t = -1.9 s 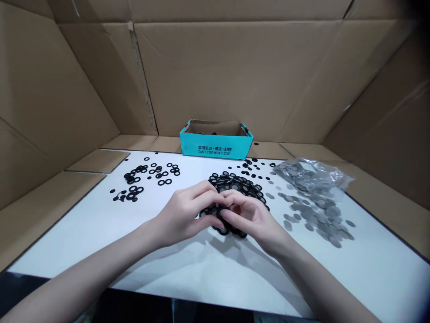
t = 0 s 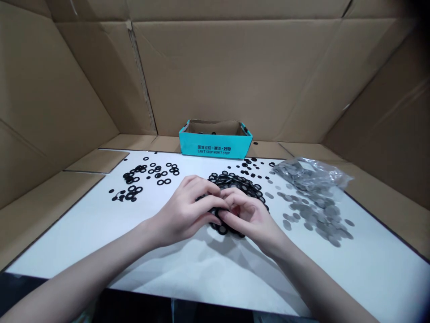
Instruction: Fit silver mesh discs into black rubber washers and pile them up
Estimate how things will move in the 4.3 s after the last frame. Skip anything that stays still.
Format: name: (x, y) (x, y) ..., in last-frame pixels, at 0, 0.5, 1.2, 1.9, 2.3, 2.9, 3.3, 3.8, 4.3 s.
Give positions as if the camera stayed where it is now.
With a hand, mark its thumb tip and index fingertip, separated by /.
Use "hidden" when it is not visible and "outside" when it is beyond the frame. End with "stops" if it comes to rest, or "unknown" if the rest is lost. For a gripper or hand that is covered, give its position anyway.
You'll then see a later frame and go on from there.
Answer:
black rubber washer with mesh insert: (219, 212) (220, 215) (222, 175) hidden hidden hidden hidden hidden hidden
black rubber washer: hidden hidden hidden hidden (133, 188) (132, 191) (157, 173) (189, 183) (208, 199)
silver mesh disc: hidden hidden hidden hidden hidden (288, 194) (290, 189) (284, 181) (217, 198)
left hand: (219, 211)/(226, 209) (217, 214)/(231, 209) (172, 171)/(178, 162) (138, 192)/(133, 186) (135, 193)/(134, 187) (132, 195)/(133, 191) (159, 178)/(151, 180) (193, 184)/(188, 188) (211, 207)/(207, 203)
right hand: (218, 213)/(224, 218) (222, 212)/(227, 218) (225, 176)/(225, 179) (291, 178)/(283, 174) (292, 196)/(288, 191) (289, 195)/(285, 192) (290, 189)/(289, 191) (286, 181)/(284, 185) (221, 197)/(217, 196)

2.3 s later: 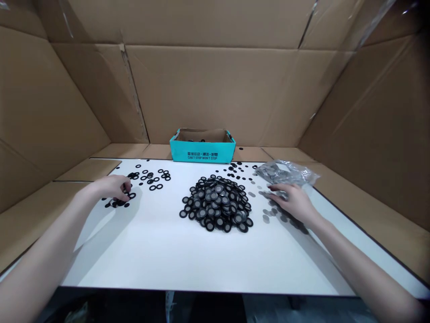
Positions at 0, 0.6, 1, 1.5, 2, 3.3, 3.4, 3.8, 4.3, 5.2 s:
black rubber washer: (127, 195) (126, 197) (149, 179) (179, 185) (195, 198) (202, 199) (202, 200) stops
silver mesh disc: hidden (268, 193) (269, 188) (262, 181) (202, 196) (202, 199) (202, 200) stops
left hand: (129, 199)/(128, 193) (126, 201)/(126, 197) (151, 183)/(144, 185) (182, 186)/(178, 190) (197, 204)/(194, 201) (200, 200)/(198, 205) (200, 201)/(197, 206) (199, 206)/(197, 210) stops
right hand: (271, 194)/(268, 190) (269, 194)/(266, 191) (268, 188)/(268, 190) (263, 181)/(263, 184) (205, 195)/(202, 194) (207, 200)/(211, 210) (208, 201)/(212, 210) (207, 203)/(205, 208) (208, 201)/(215, 210) (207, 202)/(213, 210)

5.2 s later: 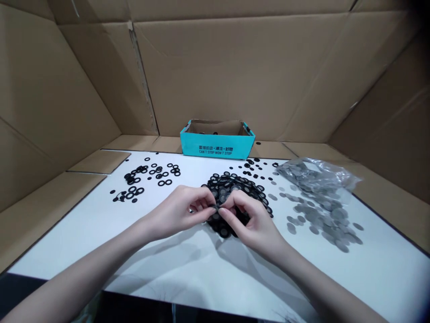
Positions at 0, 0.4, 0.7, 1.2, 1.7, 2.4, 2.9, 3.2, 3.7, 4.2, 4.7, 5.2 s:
left hand: (215, 211)/(212, 214) (217, 209)/(216, 212) (217, 207)/(214, 210) (216, 210)/(214, 214) (219, 209)/(217, 212) (216, 210)/(215, 214) (222, 217)/(223, 207) (227, 219)/(224, 208) (226, 223)/(228, 208) (226, 220)/(227, 208) (223, 209)/(223, 203) (220, 205)/(217, 210)
right hand: (223, 207)/(230, 218) (222, 207)/(227, 217) (226, 206)/(234, 217) (224, 208)/(225, 213) (228, 208)/(238, 219) (228, 207)/(234, 218) (226, 205)/(231, 216) (225, 205)/(227, 215) (221, 211)/(220, 216) (220, 213)/(227, 218) (222, 208)/(226, 211) (224, 206)/(227, 209)

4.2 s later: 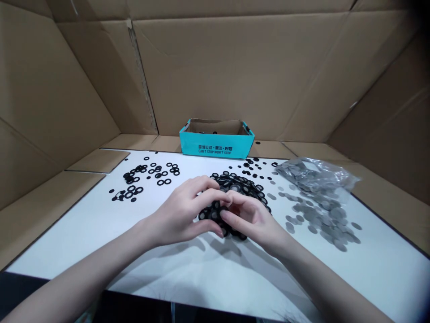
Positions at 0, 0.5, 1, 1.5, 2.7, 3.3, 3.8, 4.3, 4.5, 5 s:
black rubber washer: (222, 208) (223, 206) (223, 202) (221, 210) (222, 210) (224, 208) (221, 212) (241, 181) (237, 174) hidden
silver mesh disc: (222, 208) (223, 206) (223, 202) (221, 210) (222, 210) (224, 208) (221, 212) (241, 181) (237, 174) hidden
left hand: (225, 219)/(226, 207) (222, 208)/(222, 201) (219, 204)/(216, 209) (209, 200)/(211, 214) (218, 206)/(229, 205) (226, 214)/(229, 203) (223, 216)/(226, 207) (197, 193)/(208, 171) (179, 180)/(188, 164) (149, 171)/(150, 170)
right hand: (219, 212)/(227, 217) (221, 206)/(225, 210) (223, 205)/(226, 208) (223, 213)/(230, 221) (218, 210)/(226, 217) (220, 208)/(223, 214) (218, 211)/(226, 218) (242, 183)/(242, 183) (239, 175)/(241, 175) (245, 168)/(243, 177)

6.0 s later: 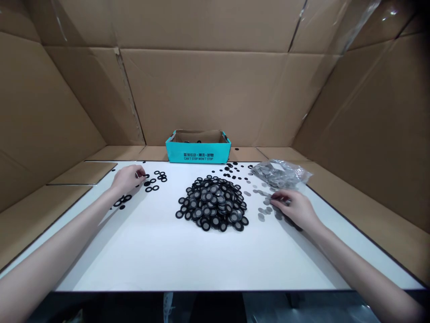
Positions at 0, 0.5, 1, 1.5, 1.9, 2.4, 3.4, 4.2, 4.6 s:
black rubber washer: (146, 176) (153, 172) (190, 192) (196, 201) (199, 196) (203, 200) stops
silver mesh disc: (270, 199) (275, 192) (234, 186) (198, 197) (200, 195) (203, 200) stops
left hand: (146, 178)/(143, 177) (156, 174)/(151, 175) (192, 194)/(186, 194) (198, 207)/(195, 207) (199, 198)/(199, 203) (199, 200)/(199, 204) (202, 204)/(199, 209) stops
right hand: (272, 199)/(271, 200) (275, 192)/(277, 196) (237, 186)/(237, 187) (202, 197)/(196, 198) (204, 197)/(199, 194) (206, 201)/(208, 207) (209, 202)/(215, 210) stops

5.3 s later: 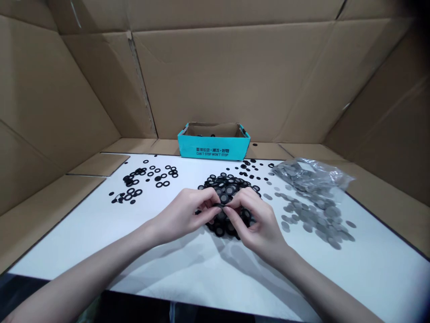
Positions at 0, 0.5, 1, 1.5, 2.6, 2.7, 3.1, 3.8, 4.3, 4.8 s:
black rubber washer: (222, 206) (222, 205) (220, 207) (222, 207) (224, 211) (223, 210) (222, 214) (240, 190) (243, 183) hidden
silver mesh disc: (222, 206) (222, 205) (220, 207) (222, 207) (224, 211) (223, 210) (222, 214) (240, 190) (243, 183) hidden
left hand: (217, 209)/(215, 213) (219, 207)/(217, 213) (217, 211)/(217, 212) (220, 212)/(218, 214) (218, 214)/(233, 207) (224, 221)/(230, 206) (216, 214)/(231, 212) (198, 198)/(209, 181) (147, 178)/(149, 177) (135, 194)/(130, 192)
right hand: (228, 206)/(233, 218) (227, 205)/(232, 215) (225, 206)/(226, 210) (229, 205)/(232, 215) (222, 211)/(224, 217) (221, 210)/(223, 216) (220, 211)/(225, 220) (241, 193)/(243, 193) (245, 184)/(245, 185) (290, 184)/(289, 202)

